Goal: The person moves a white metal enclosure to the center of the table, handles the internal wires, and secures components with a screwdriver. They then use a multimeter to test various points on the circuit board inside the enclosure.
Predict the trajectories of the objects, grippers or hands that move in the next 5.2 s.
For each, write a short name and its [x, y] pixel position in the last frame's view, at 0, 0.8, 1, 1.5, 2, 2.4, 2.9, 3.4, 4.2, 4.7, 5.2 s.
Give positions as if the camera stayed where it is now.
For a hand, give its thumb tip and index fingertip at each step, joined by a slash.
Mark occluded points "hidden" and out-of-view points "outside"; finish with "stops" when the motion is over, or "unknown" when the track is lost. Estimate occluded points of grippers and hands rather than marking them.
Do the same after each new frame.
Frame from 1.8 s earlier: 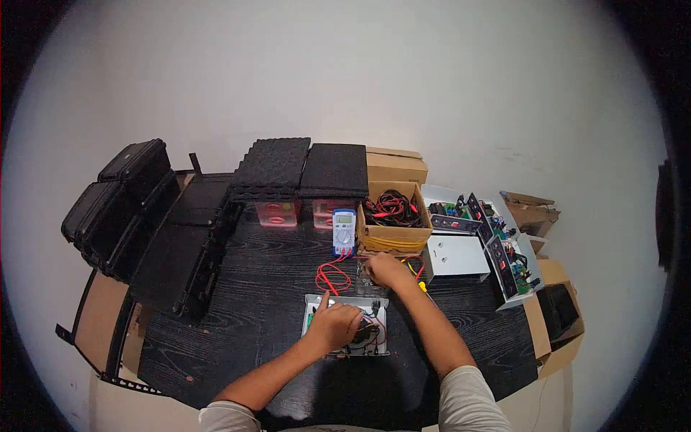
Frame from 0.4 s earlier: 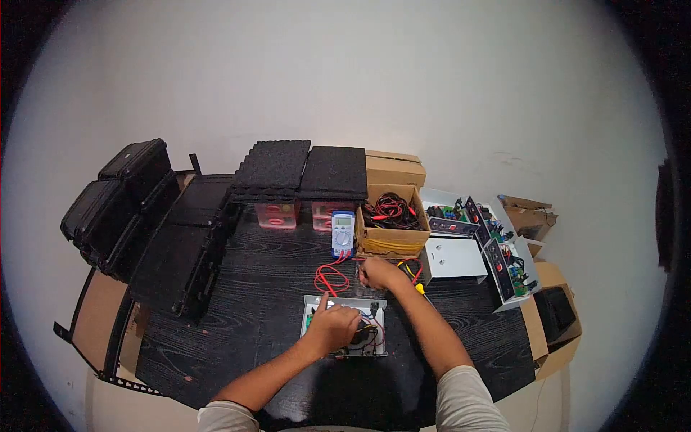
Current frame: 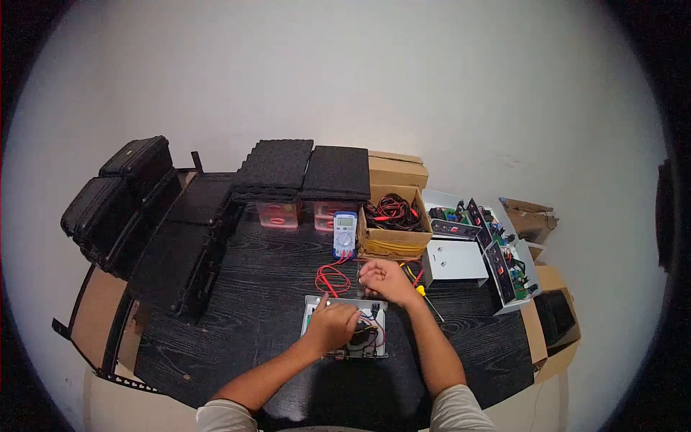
small metal screw: [361, 278] [360, 306] [359, 305] [358, 304] [357, 302] hidden hidden hidden hidden hidden hidden
left hand: [357, 315]/[353, 313] [355, 312]/[356, 309] [356, 312]/[355, 309] [354, 309]/[351, 301] [353, 307]/[353, 302] [354, 321]/[358, 313] [352, 341]/[356, 335] [355, 345]/[358, 338] [365, 358]/[363, 341] [365, 364]/[361, 342] [361, 363]/[360, 342]
right hand: [361, 281]/[361, 277] [363, 304]/[361, 301] [362, 303]/[359, 303] [361, 305]/[360, 302] [359, 300]/[359, 297] [369, 329]/[372, 314] [365, 340]/[363, 320] stops

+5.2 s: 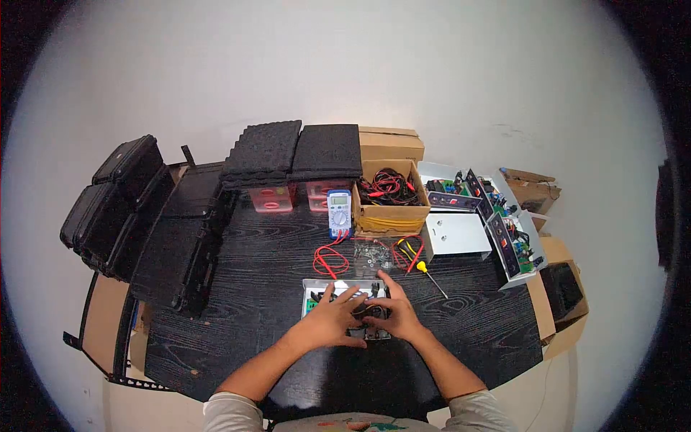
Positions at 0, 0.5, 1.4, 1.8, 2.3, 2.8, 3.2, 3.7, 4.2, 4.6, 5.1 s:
open white metal enclosure with circuit board and wires: [347, 310] [347, 310] [347, 310] [347, 309] [348, 290] [349, 278] [346, 280] [339, 282] stops
left hand: [362, 347]/[361, 324] [360, 346]/[360, 324] [357, 347]/[358, 326] [348, 346]/[352, 320] [343, 328]/[350, 301] [344, 322]/[350, 290] [341, 325]/[345, 298] [341, 325]/[328, 294] [345, 310]/[349, 284] [345, 314]/[353, 290] [346, 314]/[354, 298]
right hand: [368, 321]/[367, 302] [370, 322]/[368, 303] [369, 321]/[367, 302] [377, 304]/[380, 283] [404, 311]/[404, 272] [352, 320]/[360, 295] [351, 324]/[357, 299] [346, 326]/[357, 302] [345, 326]/[356, 302] [343, 326]/[353, 303] [356, 313]/[360, 290]

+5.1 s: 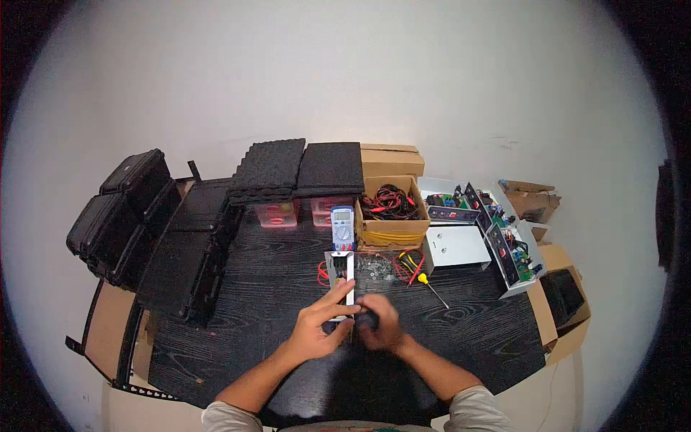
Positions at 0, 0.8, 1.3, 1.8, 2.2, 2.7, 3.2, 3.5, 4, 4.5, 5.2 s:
small metal nut: hidden hidden [365, 286] [357, 309] [356, 310] hidden hidden hidden hidden hidden hidden
right hand: [359, 323]/[363, 300] [368, 263]/[366, 262] [364, 290]/[364, 286] [355, 313]/[355, 308] [356, 312]/[355, 308] [357, 310]/[357, 307] [357, 315]/[355, 307] [361, 315]/[357, 306] [359, 311]/[358, 304] [357, 311]/[356, 312] [354, 317]/[353, 318]

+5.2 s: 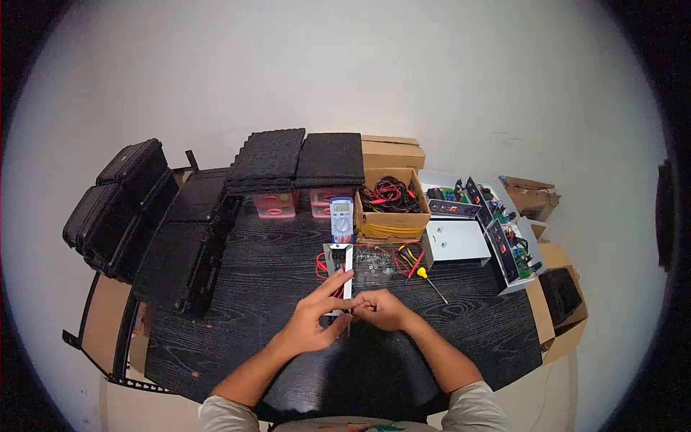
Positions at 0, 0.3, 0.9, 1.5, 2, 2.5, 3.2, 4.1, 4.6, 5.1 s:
right hand: [352, 311]/[351, 312] [355, 312]/[355, 311] [361, 313]/[357, 310] [359, 317]/[356, 312] [358, 315]/[357, 311] [363, 300]/[361, 284] [357, 311]/[354, 301] stops

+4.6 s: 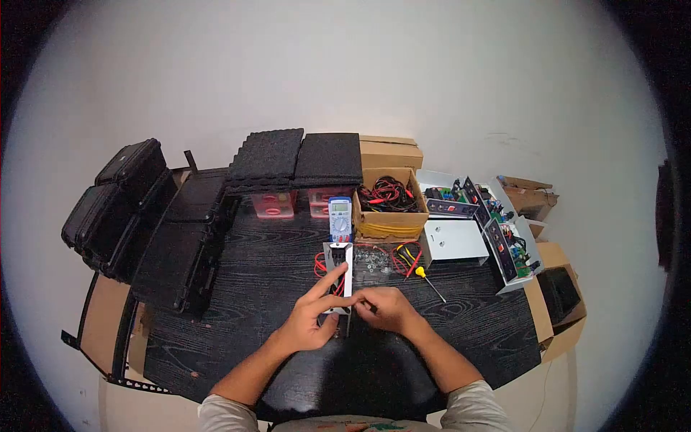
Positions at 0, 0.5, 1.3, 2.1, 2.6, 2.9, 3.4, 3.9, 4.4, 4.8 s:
open white metal enclosure with circuit board and wires: [338, 284] [338, 283] [350, 286] [341, 304] [346, 311] stops
yellow and black screwdriver: [420, 272] [420, 272] hidden [417, 268] [433, 272] [445, 275] [412, 258] [378, 288] [367, 292] [363, 304]
left hand: [331, 316]/[354, 300] [334, 315]/[354, 299] [345, 334]/[330, 260] [336, 338]/[335, 270] [342, 342]/[343, 278] stops
right hand: [357, 306]/[354, 299] [356, 306]/[355, 304] [372, 284]/[373, 252] [419, 272]/[423, 264] [437, 270]/[433, 266] [449, 275]/[446, 266] [407, 264]/[401, 251] [367, 298]/[363, 283] [357, 303]/[357, 289] [361, 318]/[359, 300]

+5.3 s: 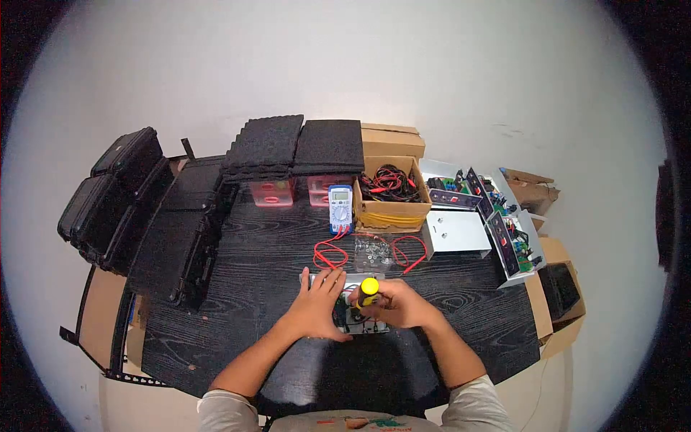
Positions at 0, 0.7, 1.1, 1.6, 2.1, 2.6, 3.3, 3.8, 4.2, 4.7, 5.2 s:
yellow and black screwdriver: [365, 298] [366, 299] [369, 296] [365, 301] [367, 298] [366, 297] [417, 253] [420, 263] [419, 265] [423, 262] [428, 259]
right hand: [361, 317]/[358, 296] [364, 310]/[360, 278] [366, 306]/[361, 278] [366, 308]/[361, 280] [363, 310]/[361, 275] [362, 312]/[366, 277] [412, 259]/[422, 225] [417, 265]/[421, 242] [416, 267]/[421, 247] [406, 263]/[414, 245] [398, 271]/[401, 254]

